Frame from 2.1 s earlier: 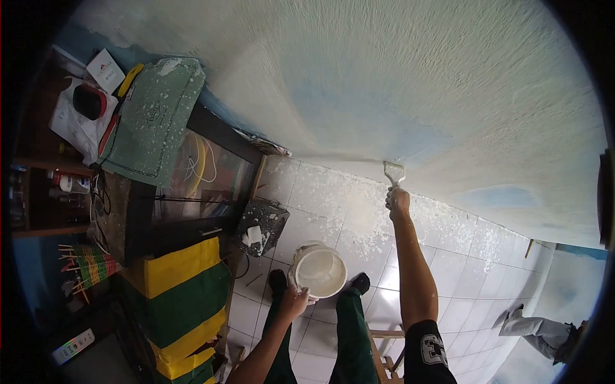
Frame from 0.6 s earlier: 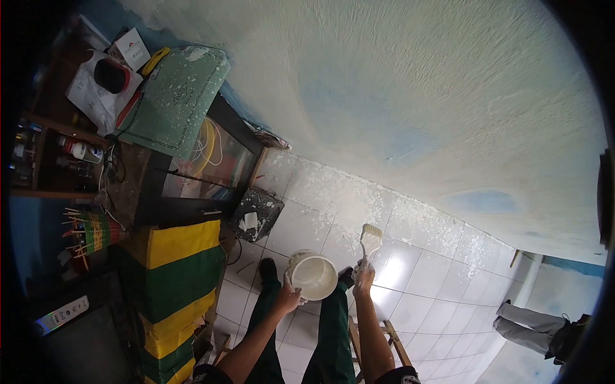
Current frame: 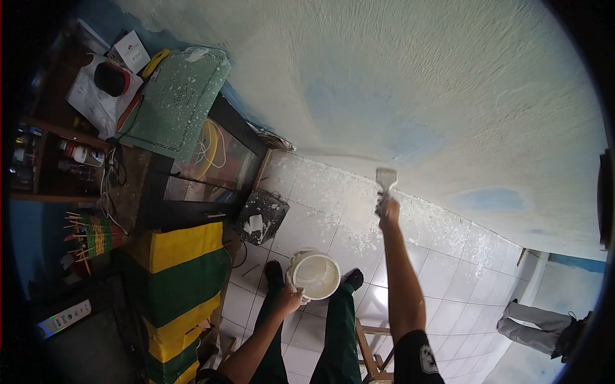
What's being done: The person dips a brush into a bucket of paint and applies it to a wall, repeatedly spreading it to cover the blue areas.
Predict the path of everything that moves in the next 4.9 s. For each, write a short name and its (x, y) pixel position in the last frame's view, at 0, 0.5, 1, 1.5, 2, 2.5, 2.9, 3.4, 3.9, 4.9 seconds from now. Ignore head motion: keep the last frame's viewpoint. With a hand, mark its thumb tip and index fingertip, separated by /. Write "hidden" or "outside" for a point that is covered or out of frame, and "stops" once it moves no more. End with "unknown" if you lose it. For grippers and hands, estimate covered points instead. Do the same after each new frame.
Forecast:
white paint bucket: (314, 275) (309, 279) (311, 280) (307, 281) (302, 286) (302, 280) (309, 282) (302, 284) stops
wide paintbrush: (386, 187) (418, 160) (398, 160) (389, 163) (411, 146) (407, 177) (373, 243) (366, 195) (343, 271) (385, 140)
left hand: (302, 290)/(290, 272) (299, 293)/(288, 278) (301, 295)/(290, 278) (294, 297)/(286, 279) (291, 300)/(282, 284) (288, 295)/(281, 280) (296, 296)/(284, 279) (291, 297)/(278, 281) (290, 295)/(276, 280) (286, 296)/(277, 282)
right hand: (387, 191)/(378, 195) (424, 168)/(407, 170) (392, 172)/(384, 178) (390, 166)/(382, 173) (413, 162)/(397, 171) (403, 194)/(393, 202) (370, 250)/(364, 255) (366, 201)/(357, 203) (342, 280)/(340, 281) (384, 156)/(370, 159)

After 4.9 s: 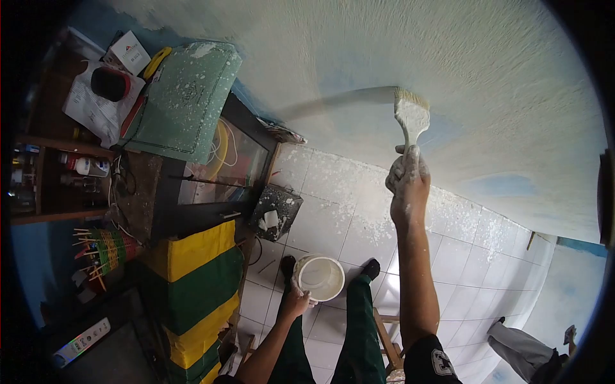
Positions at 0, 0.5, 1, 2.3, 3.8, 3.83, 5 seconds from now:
white paint bucket: (319, 277) (309, 269) (313, 277) (300, 262) (287, 261) stops
wide paintbrush: (411, 132) (371, 158) (376, 136) (349, 148) (337, 160) (337, 156) (326, 145)
left hand: (308, 292)/(298, 278) (300, 285)/(290, 270) (300, 291)/(291, 275) (290, 278)/(279, 262) (276, 276)/(266, 259) stops
right hand: (411, 149)/(396, 152) (366, 172)/(364, 174) (376, 142)/(368, 150) (349, 149)/(344, 154) (332, 162)/(330, 165) (332, 159)/(330, 162) (325, 156)/(324, 161)

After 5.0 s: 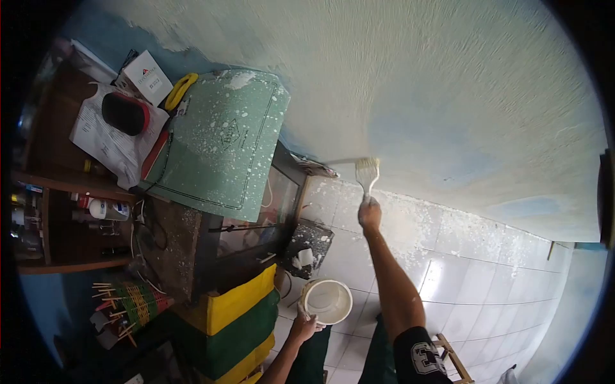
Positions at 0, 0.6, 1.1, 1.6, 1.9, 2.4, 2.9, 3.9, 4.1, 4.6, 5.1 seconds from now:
white paint bucket: (327, 301) (333, 299) (340, 303) (366, 340) outside outside outside outside outside outside outside
wide paintbrush: (367, 183) (459, 122) (399, 191) (487, 312) (535, 373) hidden outside hidden outside outside outside
left hand: (316, 317)/(306, 301) (323, 317)/(311, 300) (330, 319)/(317, 302) (346, 360)/(326, 338) outside/(348, 383) outside outside outside outside outside/(348, 379) outside
right hand: (366, 195)/(364, 200) (457, 164)/(435, 188) (399, 209)/(397, 214) (485, 330)/(475, 343) outside unknown

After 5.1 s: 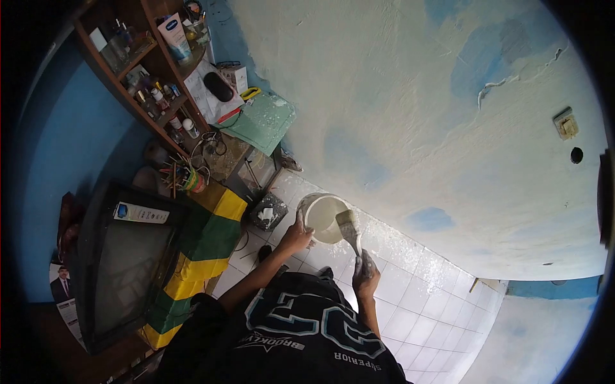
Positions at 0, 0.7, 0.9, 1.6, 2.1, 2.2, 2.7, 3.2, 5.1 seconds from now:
wide paintbrush: (353, 238) (351, 246) (351, 246) (351, 246) (351, 247) (355, 249) (352, 251) (355, 253) hidden
right hand: (360, 258)/(363, 251) (359, 266)/(363, 258) (358, 266)/(362, 258) (359, 266)/(360, 261) (357, 266)/(358, 266) stops

